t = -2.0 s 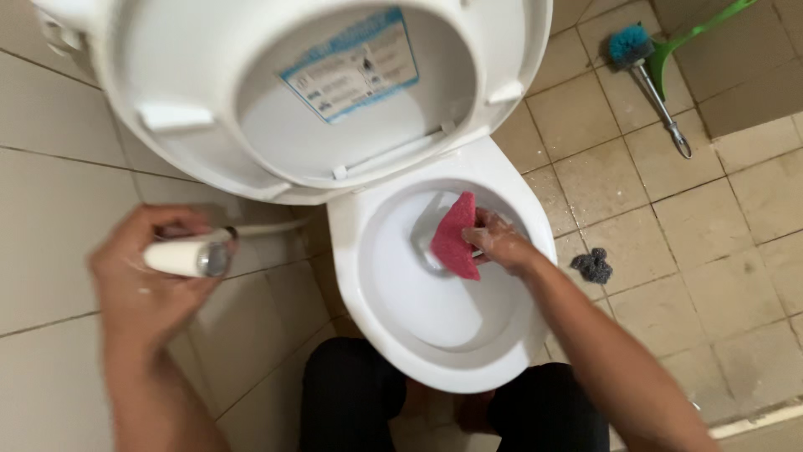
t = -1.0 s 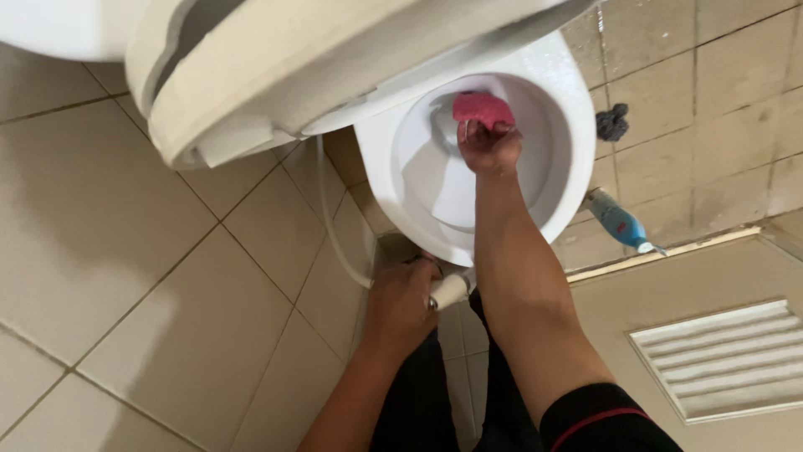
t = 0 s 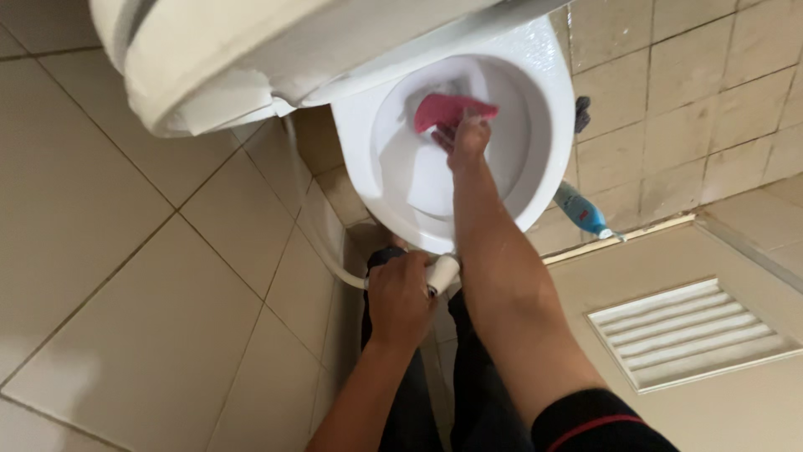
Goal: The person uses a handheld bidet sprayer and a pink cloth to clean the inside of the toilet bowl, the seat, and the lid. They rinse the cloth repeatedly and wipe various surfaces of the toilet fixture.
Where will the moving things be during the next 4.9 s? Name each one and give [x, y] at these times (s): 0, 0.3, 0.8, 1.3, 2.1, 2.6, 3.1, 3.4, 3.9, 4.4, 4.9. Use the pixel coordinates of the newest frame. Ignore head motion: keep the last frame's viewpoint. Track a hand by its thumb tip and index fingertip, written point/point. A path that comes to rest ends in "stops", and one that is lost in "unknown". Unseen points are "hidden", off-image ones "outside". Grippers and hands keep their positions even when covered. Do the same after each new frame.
white handheld bidet sprayer: [440, 275] [454, 261] [446, 227] [488, 285] [418, 210] [417, 214] [416, 221] [411, 216] [433, 218] [450, 240] [441, 233]
pink cloth: [450, 112] [435, 158] [442, 156] [451, 142] [441, 142] [449, 171] [459, 190] [455, 196] [447, 195] [472, 179] [476, 178]
left hand: [430, 278]/[427, 260] [440, 267]/[437, 254] [438, 241]/[426, 225] [475, 302]/[465, 280] [417, 222]/[399, 210] [415, 227]/[400, 214] [420, 235]/[403, 224] [416, 229]/[398, 218] [437, 233]/[419, 219] [451, 254]/[435, 239] [441, 246]/[427, 231]
right hand: [472, 106]/[459, 108] [447, 150]/[438, 159] [439, 184]/[440, 149] [457, 157]/[463, 133] [462, 189]/[453, 155] [454, 185]/[454, 164] [456, 207]/[449, 181] [505, 195]/[451, 179] [476, 189]/[445, 181] [503, 179]/[467, 155] [510, 179]/[473, 154]

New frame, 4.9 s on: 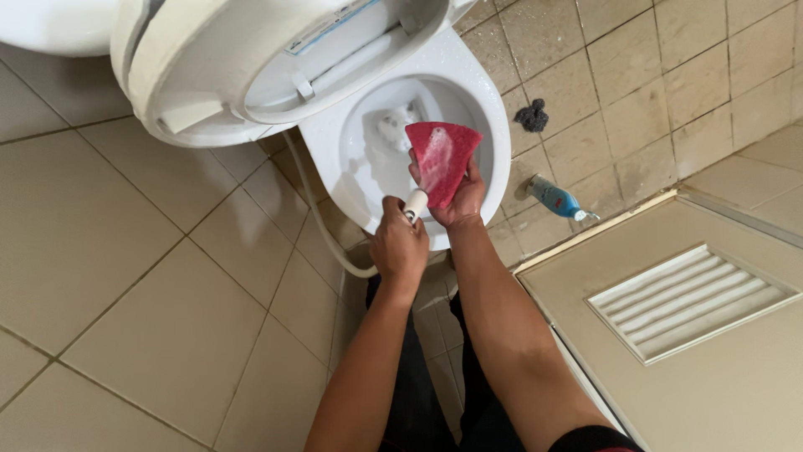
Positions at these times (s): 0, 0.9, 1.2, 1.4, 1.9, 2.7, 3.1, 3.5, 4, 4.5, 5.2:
white handheld bidet sprayer: [414, 205] [392, 194] [392, 183] [401, 182] [412, 182] [427, 215] [413, 208] [401, 185] [416, 210] [410, 212] [429, 179]
pink cloth: [442, 156] [431, 159] [421, 169] [418, 171] [413, 172] [427, 149] [428, 149] [426, 166] [427, 146] [421, 175] [430, 241]
left hand: [417, 216]/[401, 205] [397, 206]/[380, 196] [398, 196]/[379, 186] [407, 196]/[388, 183] [416, 196]/[397, 179] [431, 227]/[414, 213] [416, 219]/[401, 208] [407, 199]/[388, 186] [421, 218]/[404, 209] [413, 223]/[397, 213] [430, 183]/[411, 159]
right hand: [471, 150]/[435, 136] [462, 152]/[433, 142] [448, 157]/[418, 155] [444, 158]/[416, 158] [439, 161]/[411, 167] [460, 141]/[431, 134] [462, 142]/[432, 130] [453, 152]/[424, 146] [435, 134]/[421, 148] [428, 155]/[425, 151] [438, 197]/[422, 179]

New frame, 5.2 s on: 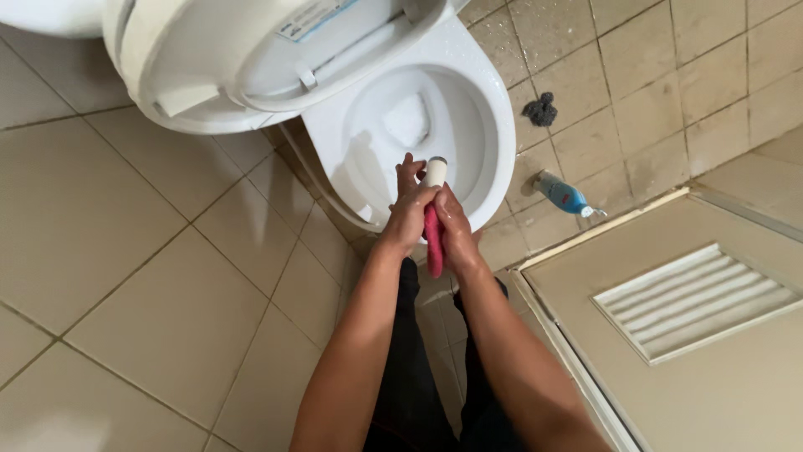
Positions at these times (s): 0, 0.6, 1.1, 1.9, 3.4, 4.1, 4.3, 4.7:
white handheld bidet sprayer: [434, 176] [440, 228] [467, 235] [450, 314] [378, 184] [383, 268] [417, 276] [475, 276]
pink cloth: [433, 239] [423, 264] [449, 272] [435, 346] [368, 237] [364, 308] [391, 295] [447, 298]
left hand: [435, 180]/[417, 154] [411, 111]/[424, 112] [413, 161]/[446, 138] [401, 119]/[422, 119] [312, 205]/[312, 201] [348, 309]/[348, 294] [380, 307]/[377, 288] [430, 319]/[431, 298]
right hand: [442, 194]/[428, 176] [427, 235]/[434, 219] [452, 248]/[452, 236] [437, 323]/[441, 312] [363, 191]/[362, 207] [369, 272]/[368, 273] [403, 277]/[398, 280] [464, 271]/[454, 274]

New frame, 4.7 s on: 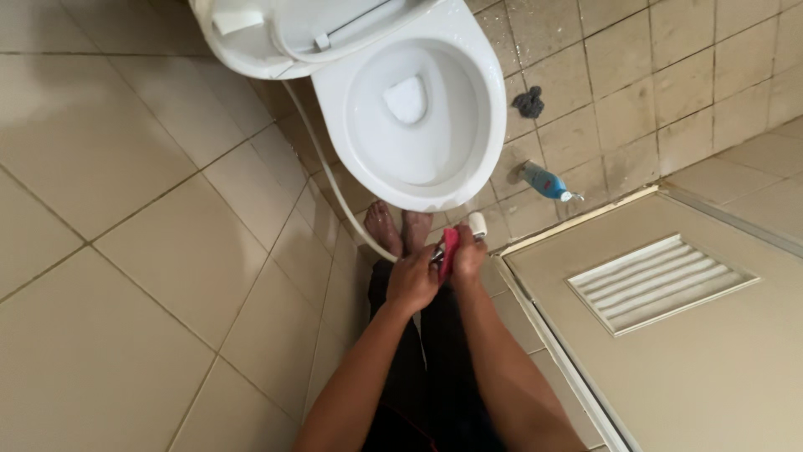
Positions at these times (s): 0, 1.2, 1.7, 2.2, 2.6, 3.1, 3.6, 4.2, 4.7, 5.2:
white handheld bidet sprayer: [476, 226] [515, 164] [501, 144] [487, 143] [374, 167] [264, 206] [259, 177] [560, 120] [567, 165] [545, 190]
pink cloth: [448, 251] [483, 201] [466, 190] [446, 221] [395, 263] [321, 318] [348, 336] [477, 244] [496, 233] [481, 239]
left hand: [433, 264]/[434, 244] [472, 226]/[469, 201] [461, 212]/[460, 193] [435, 219]/[434, 181] [367, 221]/[376, 202] [286, 283]/[311, 235] [310, 282]/[297, 215] [473, 213]/[474, 142] [482, 236]/[469, 214] [469, 253]/[458, 233]
right hand: [465, 225]/[455, 228] [500, 167]/[490, 174] [483, 150]/[473, 162] [467, 165]/[462, 151] [368, 206]/[357, 176] [283, 278]/[270, 234] [283, 282]/[280, 237] [534, 131]/[490, 146] [553, 165]/[512, 164] [534, 186]/[498, 184]

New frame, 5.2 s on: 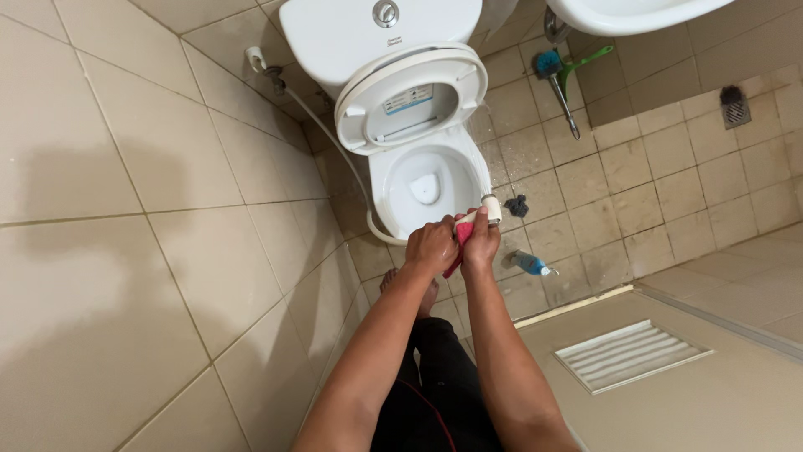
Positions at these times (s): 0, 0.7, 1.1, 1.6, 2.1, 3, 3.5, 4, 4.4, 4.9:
white handheld bidet sprayer: [491, 210] [418, 209] [404, 173] [403, 162] [465, 144] [493, 275] [481, 249] [448, 208] [408, 234] [403, 222]
pink cloth: [462, 239] [405, 245] [386, 218] [386, 209] [436, 192] [453, 299] [455, 279] [429, 239] [394, 266] [387, 254]
white toilet seat: [412, 104] [412, 104] [412, 104] [412, 104] [422, 98] [437, 175] [426, 199] [434, 195] stops
left hand: [453, 235]/[449, 229] [400, 243]/[396, 243] [399, 215]/[386, 209] [401, 205]/[390, 188] [389, 114]/[381, 80] [433, 220]/[436, 202] [433, 262]/[437, 237] [414, 227]/[415, 227] [384, 268]/[390, 261] [379, 257]/[383, 255]
right hand: [486, 209]/[470, 211] [411, 210]/[403, 221] [391, 182]/[390, 195] [392, 170]/[393, 179] [452, 153]/[444, 168] [477, 276]/[466, 276] [472, 250]/[460, 262] [439, 212]/[436, 224] [400, 238]/[404, 240] [393, 227]/[400, 233]

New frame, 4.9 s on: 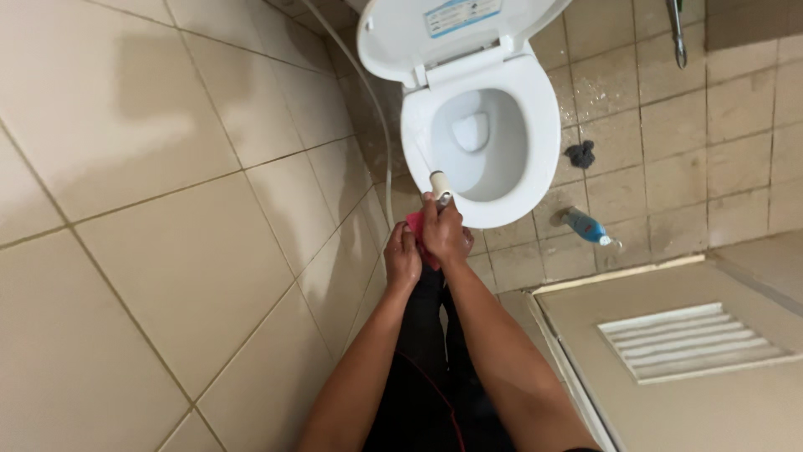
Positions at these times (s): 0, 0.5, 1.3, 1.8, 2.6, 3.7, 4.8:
white handheld bidet sprayer: [440, 187] [486, 251] [570, 225] [564, 240] [455, 224] [488, 221] [525, 328]
pink cloth: [417, 230] [454, 285] [524, 252] [547, 300] [465, 311] [504, 302] [505, 366]
left hand: [406, 229]/[410, 224] [445, 279]/[447, 274] [509, 260]/[515, 243] [538, 271]/[522, 247] [446, 264]/[441, 260] [482, 259]/[470, 252] [500, 352]/[490, 337]
right hand: [428, 196]/[434, 201] [475, 251]/[475, 253] [557, 222]/[543, 227] [560, 259]/[536, 236] [456, 264]/[451, 262] [493, 252]/[476, 258] [521, 326]/[506, 332]

